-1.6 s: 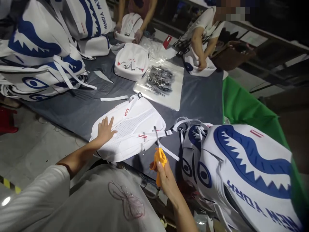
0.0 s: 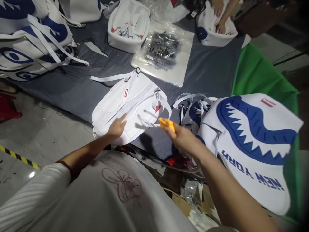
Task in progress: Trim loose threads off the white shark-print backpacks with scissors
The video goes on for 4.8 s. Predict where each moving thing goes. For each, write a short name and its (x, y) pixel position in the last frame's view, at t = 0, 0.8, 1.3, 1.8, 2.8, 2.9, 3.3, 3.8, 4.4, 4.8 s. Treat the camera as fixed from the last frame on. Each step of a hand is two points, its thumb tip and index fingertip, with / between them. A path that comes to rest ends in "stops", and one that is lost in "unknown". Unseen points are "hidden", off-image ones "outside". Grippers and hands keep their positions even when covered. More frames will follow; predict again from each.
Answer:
orange-handled scissors: hidden (115, 137) (128, 149) (132, 137) (111, 159) (110, 156) (116, 160) (114, 169) (116, 160) (116, 154)
white shark-print backpack: (129, 108) (125, 108) (130, 105) (129, 105) (127, 106) (126, 105) (129, 109) (140, 117) (136, 123) (135, 119)
left hand: (125, 121)/(125, 117) (102, 104)/(103, 108) (103, 101)/(113, 110) unknown

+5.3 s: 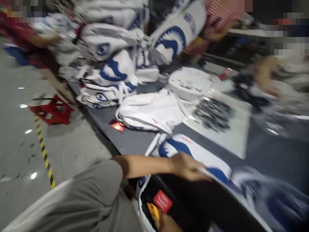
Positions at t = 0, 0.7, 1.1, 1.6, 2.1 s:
orange-handled scissors: (154, 213) outside (171, 181) (185, 217) (183, 194)
white shark-print backpack: (193, 184) (188, 174) (200, 180) (189, 172) (204, 176)
left hand: (203, 178)/(191, 172) (196, 155)/(185, 158) (205, 174)/(192, 171) (199, 170)/(188, 167) (194, 164)/(182, 160)
right hand: (155, 205)/(157, 207) outside (171, 183)/(176, 182) (182, 222)/(186, 225) (182, 194)/(189, 197)

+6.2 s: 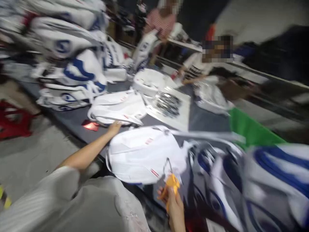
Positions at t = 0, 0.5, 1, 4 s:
orange-handled scissors: (171, 182) (178, 165) (153, 174) (153, 198)
white shark-print backpack: (145, 155) (148, 153) (150, 157) (155, 157)
left hand: (129, 123)/(127, 123) (132, 145)/(133, 137) (131, 149)/(132, 149) (137, 144)/(141, 149)
right hand: (168, 178)/(164, 179) (182, 168)/(174, 169) (159, 168)/(157, 174) (153, 200)/(157, 200)

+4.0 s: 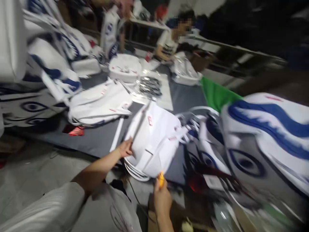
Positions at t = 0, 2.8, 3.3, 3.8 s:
orange-handled scissors: (161, 179) hidden (160, 160) (162, 173)
white shark-print backpack: (152, 142) (166, 138) (155, 128) (153, 128)
left hand: (131, 136)/(137, 139) (171, 149)/(173, 153) (160, 121)/(162, 122) (162, 119)/(161, 121)

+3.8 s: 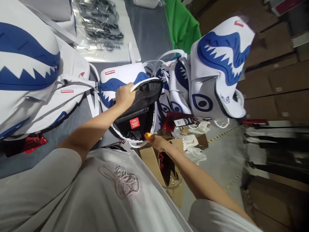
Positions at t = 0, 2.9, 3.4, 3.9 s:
orange-handled scissors: (148, 137) hidden hidden (125, 135)
white shark-print backpack: (129, 103) (150, 105) stops
white shark-print backpack: (27, 68) outside outside (92, 128)
left hand: (136, 86)/(134, 89) (36, 130)/(11, 123) unknown

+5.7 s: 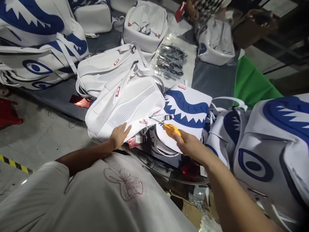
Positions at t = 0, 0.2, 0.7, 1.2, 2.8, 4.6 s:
orange-handled scissors: (169, 129) (163, 147) (165, 139) (127, 151) (116, 168) (119, 121)
white shark-print backpack: (126, 106) (128, 106) (132, 102) (131, 102) (136, 103) (86, 72)
left hand: (126, 139)/(131, 128) (125, 120)/(126, 122) (138, 134)/(140, 121) (101, 112)/(105, 114) (114, 107)/(122, 112) (83, 114)/(88, 117)
right hand: (168, 136)/(167, 139) (168, 149)/(164, 153) (162, 143)/(163, 144) (122, 156)/(123, 156) (113, 170)/(116, 167) (116, 121)/(119, 118)

